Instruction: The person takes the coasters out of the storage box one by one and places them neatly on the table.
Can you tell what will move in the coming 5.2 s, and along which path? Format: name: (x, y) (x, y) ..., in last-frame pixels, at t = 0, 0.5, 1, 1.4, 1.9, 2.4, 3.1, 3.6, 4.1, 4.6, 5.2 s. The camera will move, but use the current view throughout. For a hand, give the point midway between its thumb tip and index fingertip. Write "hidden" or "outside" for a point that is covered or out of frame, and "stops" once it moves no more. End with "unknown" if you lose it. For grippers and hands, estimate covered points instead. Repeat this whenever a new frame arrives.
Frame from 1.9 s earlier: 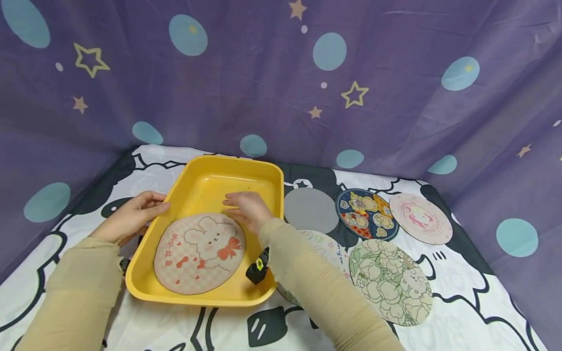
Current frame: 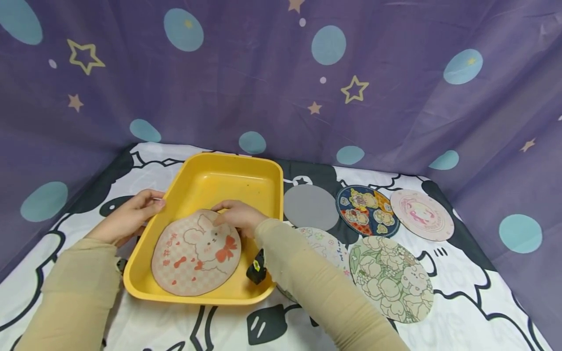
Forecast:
pink checkered bunny coaster: (197, 253) (194, 252) (193, 251) (193, 248) (197, 241) (201, 232) (210, 213) (219, 204) (234, 202) (254, 209) (280, 212)
right hand: (203, 220) (194, 228) (195, 228) (195, 225) (199, 218) (205, 214) (220, 201) (231, 194) (245, 192) (270, 198) (294, 205)

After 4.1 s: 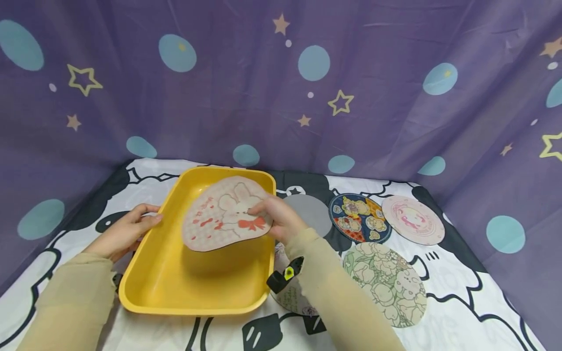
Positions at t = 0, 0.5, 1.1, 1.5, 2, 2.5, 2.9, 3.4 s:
pink checkered bunny coaster: (227, 214) (247, 220) (273, 221) (283, 223) (295, 225) (310, 225) (321, 225) (343, 228)
right hand: (239, 203) (263, 209) (287, 214) (296, 218) (307, 219) (323, 221) (336, 223) (358, 227)

